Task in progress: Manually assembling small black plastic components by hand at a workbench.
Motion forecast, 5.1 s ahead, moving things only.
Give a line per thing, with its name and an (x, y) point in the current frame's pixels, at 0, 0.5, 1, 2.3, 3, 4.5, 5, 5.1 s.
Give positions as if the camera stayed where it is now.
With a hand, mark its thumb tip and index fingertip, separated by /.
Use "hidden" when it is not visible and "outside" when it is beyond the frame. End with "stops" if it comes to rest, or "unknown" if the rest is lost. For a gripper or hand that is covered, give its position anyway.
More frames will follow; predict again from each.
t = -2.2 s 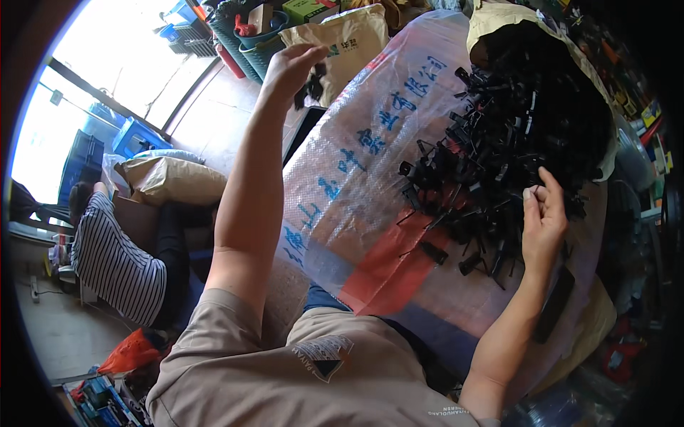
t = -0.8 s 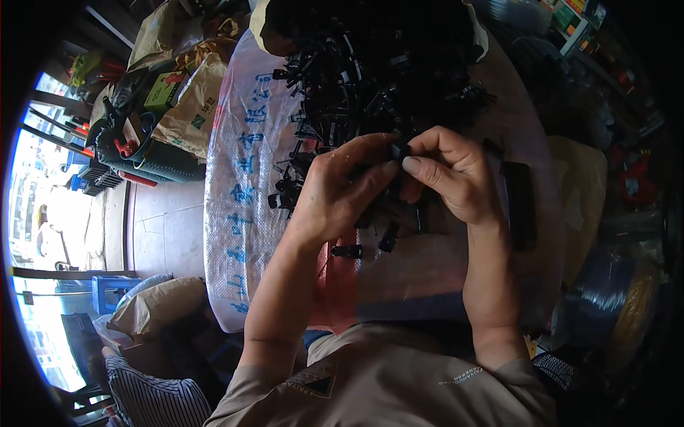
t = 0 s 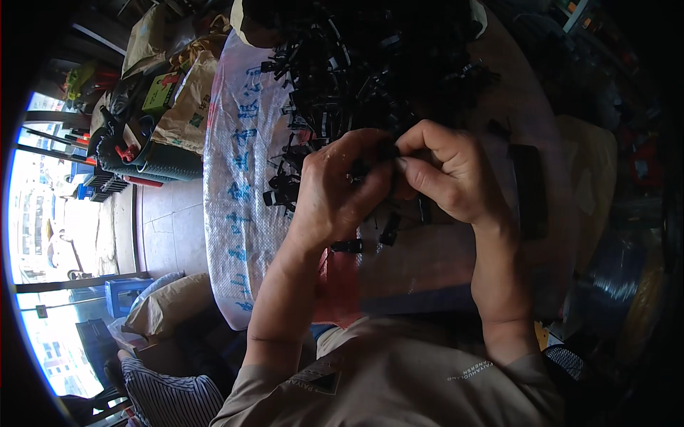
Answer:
small black plastic part: (385, 153) (355, 116) (387, 135) hidden hidden hidden hidden hidden
handful of black plastic parts: hidden hidden hidden (298, 142) (373, 145) (358, 144) (308, 161) (317, 177)
left hand: (385, 169)/(380, 138) (357, 132)/(356, 105) (374, 133)/(388, 139) (285, 112)/(303, 109) (396, 149)/(384, 129) (364, 149)/(369, 119) (301, 119)/(308, 114) (330, 132)/(334, 116)
right hand: (402, 164)/(400, 162) (388, 154)/(393, 139) (394, 143)/(392, 131) (408, 149)/(391, 119) (414, 128)/(401, 103) (391, 160)/(386, 146) (419, 118)/(418, 109) (430, 108)/(430, 96)

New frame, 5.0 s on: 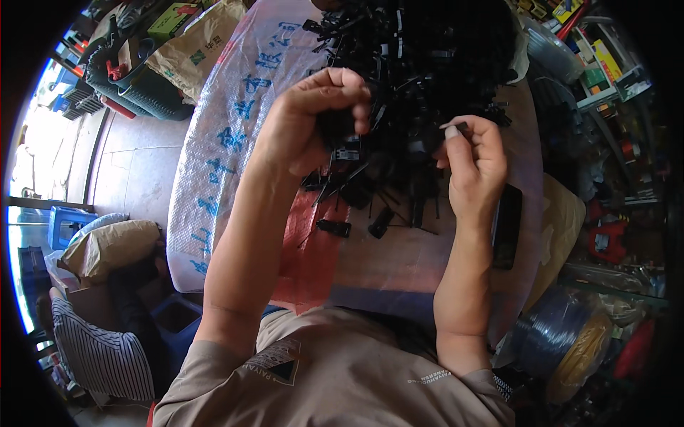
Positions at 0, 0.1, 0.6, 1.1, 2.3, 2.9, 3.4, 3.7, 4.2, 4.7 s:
handful of black plastic parts: (337, 128) (340, 148) (381, 106) (398, 135) (381, 112) (402, 146) (375, 135) (381, 136) (379, 134) (350, 125)
left hand: (349, 85)/(357, 83) (373, 109)/(380, 97) (396, 121)/(385, 99) (407, 151)/(415, 113) (410, 124)/(406, 123) (423, 163)/(413, 148) (384, 94)/(410, 103) (371, 91)/(410, 101) (378, 93)/(417, 111) (342, 71)/(369, 84)
right hand: (448, 130)/(450, 122) (460, 126)/(463, 116) (427, 143)/(424, 139) (431, 147)/(430, 123) (444, 151)/(445, 122) (437, 150)/(433, 150) (434, 146)/(436, 143) (416, 144)/(417, 135) (427, 137)/(417, 135) (466, 141)/(455, 135)

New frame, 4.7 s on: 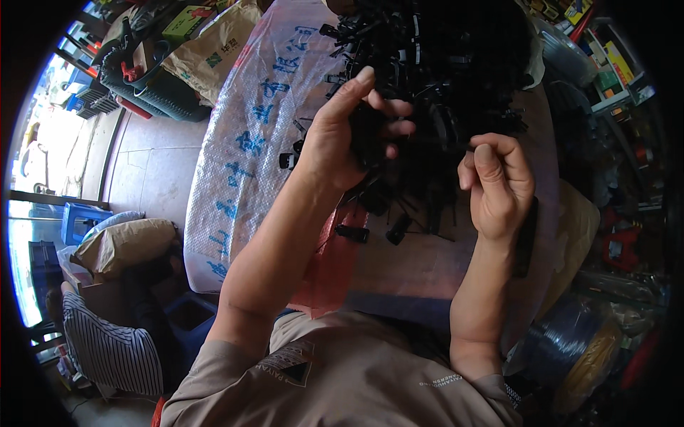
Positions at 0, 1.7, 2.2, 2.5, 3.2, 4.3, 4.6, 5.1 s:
handful of black plastic parts: (368, 132) (394, 132) (424, 157) (431, 169) (188, 73) hidden hidden hidden
small black plastic part: hidden hidden hidden hidden (418, 183) (449, 126) (437, 142) (429, 140)
left hand: (359, 79)/(386, 91) (425, 135)/(423, 117) (440, 171)/(433, 141) (437, 183)/(438, 152) (194, 60)/(194, 53) (419, 144)/(427, 104) (428, 164)/(428, 131) (418, 146)/(420, 138)
right hand: (482, 150)/(471, 143) (447, 155)/(451, 131) (449, 159)/(449, 157) (449, 173)/(448, 172) (414, 183)/(413, 167) (482, 134)/(471, 121) (464, 134)/(447, 129) (436, 148)/(430, 128)

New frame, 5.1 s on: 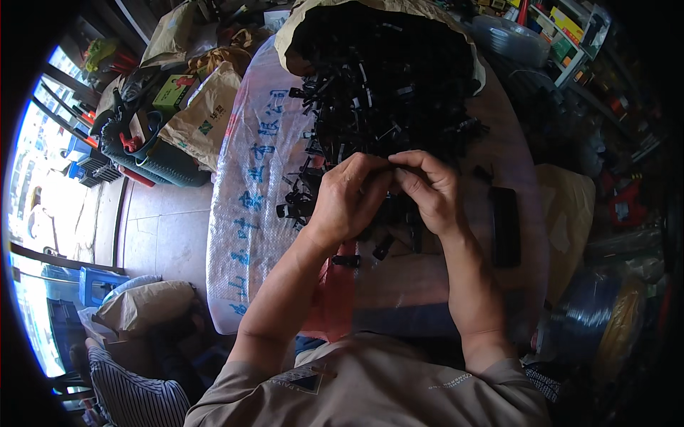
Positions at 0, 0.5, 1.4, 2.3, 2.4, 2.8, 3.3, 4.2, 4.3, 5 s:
handful of black plastic parts: hidden hidden hidden (371, 179) (377, 183) hidden hidden (378, 182) (376, 179) (325, 177)
left hand: (383, 175)/(382, 168) (388, 184)/(386, 177) (386, 182)/(383, 161) (397, 189)/(393, 159) (402, 193)/(395, 165) (384, 177)/(389, 168) (394, 182)/(390, 180) (387, 190)/(383, 166) (386, 186)/(384, 165) (328, 144)/(341, 140)
right hand: (399, 172)/(391, 157) (404, 182)/(394, 168) (391, 182)/(390, 179) (428, 149)/(422, 154) (420, 151)/(416, 156) (402, 171)/(398, 163) (411, 177)/(403, 168) (395, 186)/(392, 188) (390, 188)/(388, 188) (414, 169)/(402, 165)

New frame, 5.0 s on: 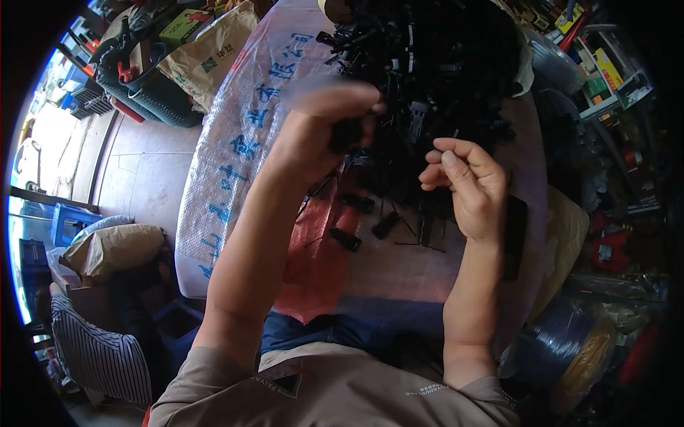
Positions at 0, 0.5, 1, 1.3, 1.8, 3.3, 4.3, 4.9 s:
handful of black plastic parts: (346, 135) (411, 161) (413, 158) (401, 123) (418, 142) (330, 107) (410, 149) (411, 159)
left hand: (362, 97)/(376, 97) (412, 172)/(429, 135) (422, 178)/(421, 149) (409, 126)/(415, 132) (428, 151)/(429, 143) (314, 75)/(333, 65) (420, 153)/(419, 142) (429, 154)/(430, 149)
right hand: (450, 153)/(436, 144) (427, 168)/(429, 166) (433, 166)/(431, 164) (422, 166)/(426, 153) (448, 146)/(444, 143) (444, 153)/(446, 136) (459, 146)/(442, 134) (444, 156)/(443, 141)

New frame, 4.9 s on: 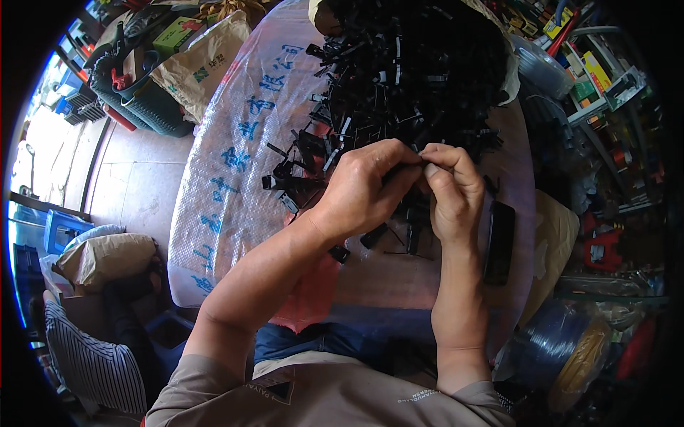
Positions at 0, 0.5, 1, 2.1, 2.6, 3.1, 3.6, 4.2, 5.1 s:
handful of black plastic parts: (398, 171) (400, 163) (329, 130) (383, 160) (384, 162) (382, 164) (378, 155) (387, 168) (163, 106)
small black plastic part with thin stem: (340, 253) (340, 253) (340, 253) (416, 154) (414, 155) (412, 159) (420, 157) (413, 167) hidden
left hand: (415, 166)/(416, 161) (406, 175)/(409, 152) (321, 84)/(355, 84) (408, 159)/(407, 153) (411, 161)/(406, 160) (404, 169)/(400, 167) (408, 161)/(406, 162) (404, 181)/(402, 160) (163, 66)/(159, 58)
right hand: (430, 167)/(429, 152) (422, 170)/(416, 170) (346, 254)/(354, 230) (424, 162)/(420, 148) (426, 161)/(419, 148) (423, 164)/(415, 154) (427, 162)/(422, 147) (417, 177)/(412, 173) (378, 215)/(361, 194)

